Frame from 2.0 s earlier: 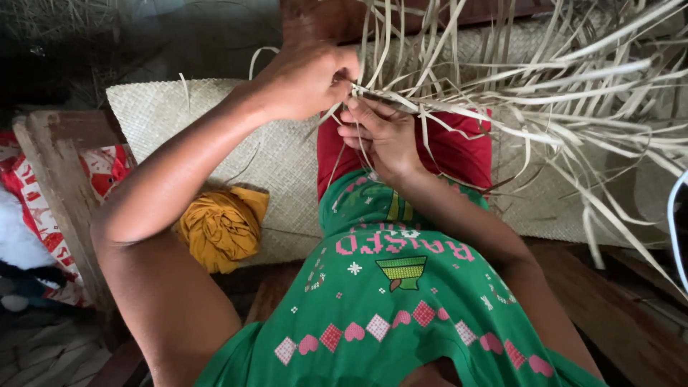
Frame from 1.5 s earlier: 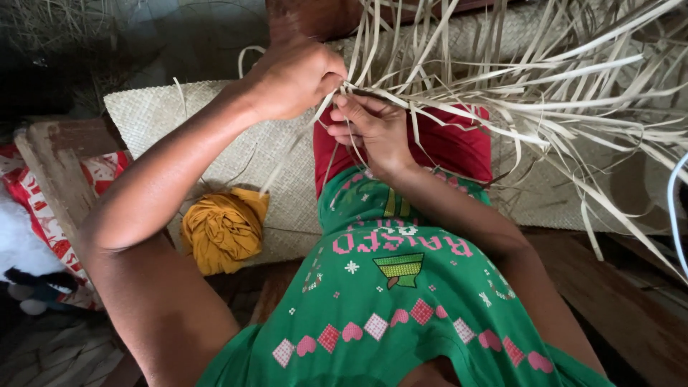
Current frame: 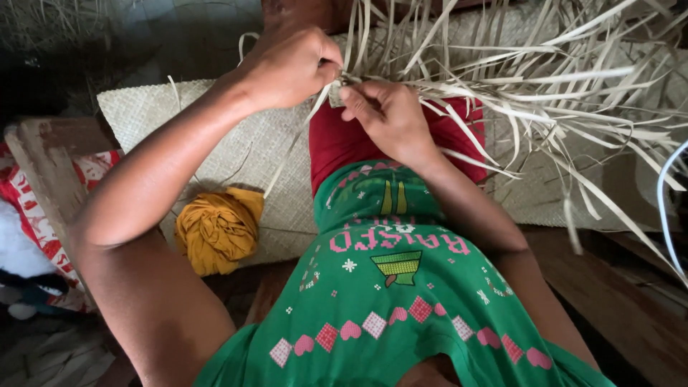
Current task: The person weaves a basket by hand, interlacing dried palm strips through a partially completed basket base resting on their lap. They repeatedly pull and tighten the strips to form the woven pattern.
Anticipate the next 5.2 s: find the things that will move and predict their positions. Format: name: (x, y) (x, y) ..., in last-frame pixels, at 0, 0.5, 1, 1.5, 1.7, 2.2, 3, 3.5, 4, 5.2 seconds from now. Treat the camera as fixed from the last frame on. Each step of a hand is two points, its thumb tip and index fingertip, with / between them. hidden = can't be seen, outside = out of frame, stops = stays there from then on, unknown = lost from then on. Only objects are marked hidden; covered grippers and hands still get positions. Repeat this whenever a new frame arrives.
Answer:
partly woven palm-strip basket: (421, 90) (423, 92) (428, 92) (434, 93) (433, 91) (439, 89) (445, 89) (445, 90) (442, 91) (419, 92)
left hand: (336, 60)/(322, 89) (332, 65)/(327, 93) (329, 88)/(318, 95) (334, 80)/(338, 88) (333, 76)/(339, 87) (346, 84)/(335, 89) (338, 71)/(332, 80) (342, 71)/(343, 81) (340, 80)/(346, 77) (340, 68)/(343, 76)
right hand: (343, 92)/(343, 109) (341, 99)/(331, 103) (357, 79)/(355, 80) (363, 88)/(370, 103) (353, 83)/(358, 71) (355, 76)/(357, 68) (351, 76)/(358, 65) (359, 65)/(375, 62) (350, 75)/(360, 65) (331, 121)/(326, 110)

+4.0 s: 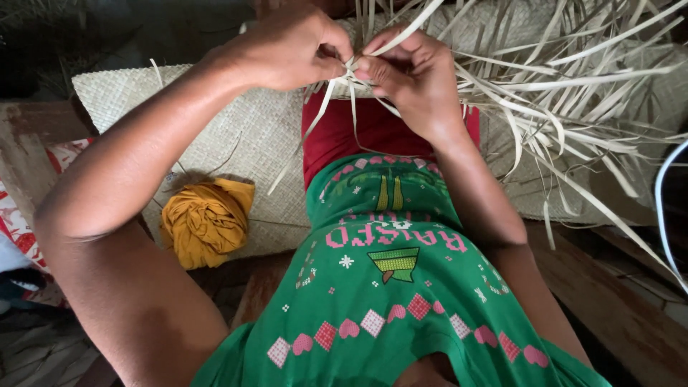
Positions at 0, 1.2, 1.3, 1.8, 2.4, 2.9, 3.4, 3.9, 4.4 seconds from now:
partly woven palm-strip basket: (449, 84) (425, 83) (427, 80) (426, 79) (437, 80) (436, 81) (435, 86) (439, 88) (459, 83)
left hand: (343, 68)/(349, 66) (343, 56)/(345, 64) (344, 51)/(341, 62) (345, 54)/(327, 66) (354, 53)/(337, 67) (357, 45)/(337, 62) (355, 65)/(330, 70) (346, 73)/(325, 74) (345, 60)/(323, 68)
right hand: (356, 64)/(367, 53) (333, 112)/(328, 100) (340, 105)/(328, 95) (343, 120)/(344, 105) (366, 89)/(368, 83) (360, 85)/(352, 80) (347, 96)/(343, 87) (361, 88)/(351, 93) (386, 85)/(386, 71)

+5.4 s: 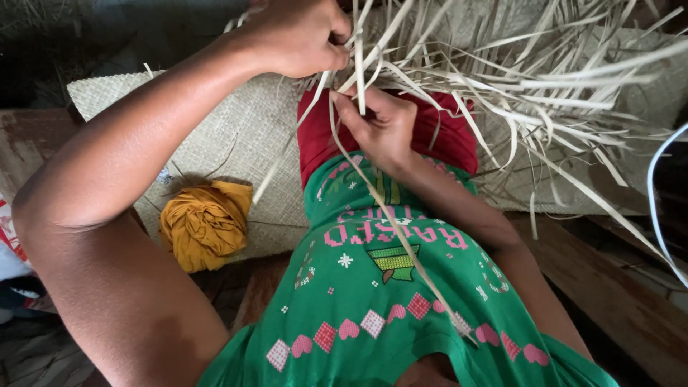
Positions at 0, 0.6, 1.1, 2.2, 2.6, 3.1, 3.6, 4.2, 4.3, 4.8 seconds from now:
partly woven palm-strip basket: (425, 77) (426, 69) (417, 53) (407, 69) (403, 96) (396, 106) (395, 112) (401, 107) (401, 104) (406, 111)
left hand: (343, 57)/(323, 63) (345, 55)/(328, 53) (346, 30)/(322, 26) outside (317, 108)/(302, 87) (300, 124)/(298, 96) (302, 129)/(304, 105) (223, 214)/(210, 188) (239, 157)/(233, 134) (319, 87)/(323, 81)
right hand: (335, 98)/(339, 88) (333, 79)/(337, 79) (439, 162)/(356, 183) (293, 98)/(275, 92) (307, 124)/(288, 108) (320, 105)/(314, 101) (325, 123)/(313, 99) (318, 125)/(312, 93) (318, 124)/(312, 91) (331, 130)/(324, 100)

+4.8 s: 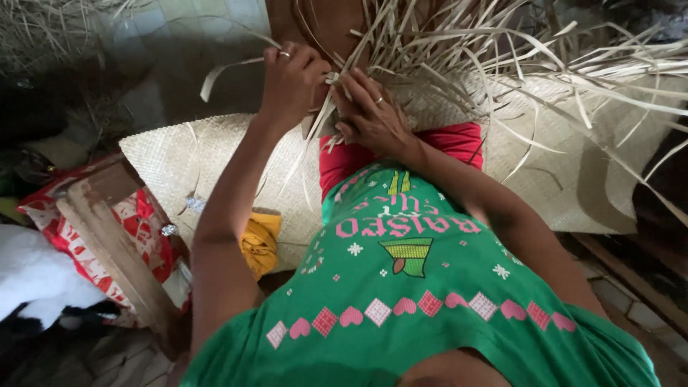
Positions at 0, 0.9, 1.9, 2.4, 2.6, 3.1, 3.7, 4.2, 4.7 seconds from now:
partly woven palm-strip basket: (419, 99) (422, 97) (434, 95) (428, 98) (427, 98) (427, 96) (416, 97) stops
left hand: (325, 74)/(330, 67) (320, 67)/(315, 75) (344, 80)/(342, 85) (342, 91)/(344, 86) (338, 92)/(343, 85) (337, 93)/(342, 82) (320, 73)/(328, 67) (353, 52)/(340, 57) (354, 14)/(356, 8)
right hand: (339, 120)/(331, 89) (340, 120)/(331, 95) (377, 99)/(375, 91) (375, 102)/(370, 92) (375, 102)/(369, 92) (370, 108)/(366, 92) (329, 131)/(326, 97) (326, 126)/(326, 91) (325, 120)/(326, 92)

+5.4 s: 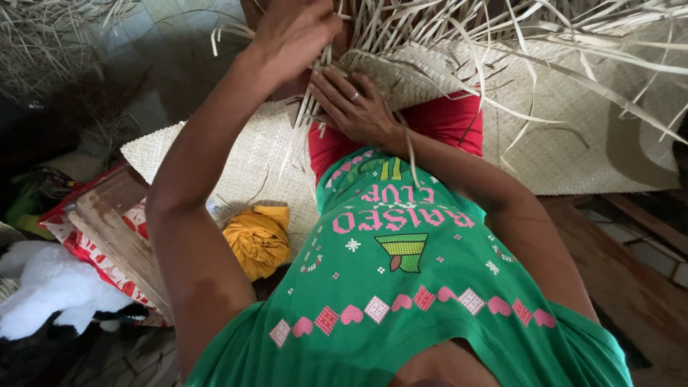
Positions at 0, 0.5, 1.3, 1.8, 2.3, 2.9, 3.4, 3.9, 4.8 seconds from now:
partly woven palm-strip basket: (409, 73) (412, 74) (403, 68) (406, 62) (406, 63) (407, 57) (414, 57) (408, 59) (414, 67)
left hand: (335, 22)/(333, 29) (306, 57)/(311, 60) (320, 33)/(333, 30) (314, 27)/(311, 37) (318, 22)/(328, 19) (346, 33)/(341, 40) (286, 43)/(290, 47) (315, 36)/(311, 44) (319, 57)/(317, 60)
right hand: (311, 110)/(309, 84) (319, 114)/(312, 96) (311, 113)/(313, 88) (315, 114)/(317, 84) (333, 90)/(322, 80) (330, 87)/(329, 73) (333, 90)/(328, 67) (333, 84)/(329, 68) (341, 64)/(334, 64)

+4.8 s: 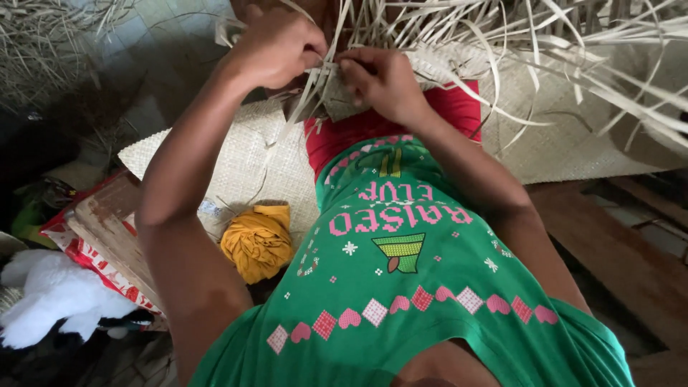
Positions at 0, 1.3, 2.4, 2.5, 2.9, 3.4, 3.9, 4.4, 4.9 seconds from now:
left hand: (321, 57)/(320, 60) (306, 51)/(306, 68) (313, 52)/(316, 59) (309, 50)/(318, 59) (304, 51)/(307, 64) (317, 51)/(305, 62) (318, 52)/(306, 67) stops
right hand: (344, 63)/(337, 63) (324, 52)/(331, 50) (320, 51)/(327, 48) (321, 53)/(327, 50) (321, 52)/(327, 52) (323, 48)/(331, 49) (326, 55)/(339, 49) (327, 51)/(330, 45) (322, 60)/(332, 54)

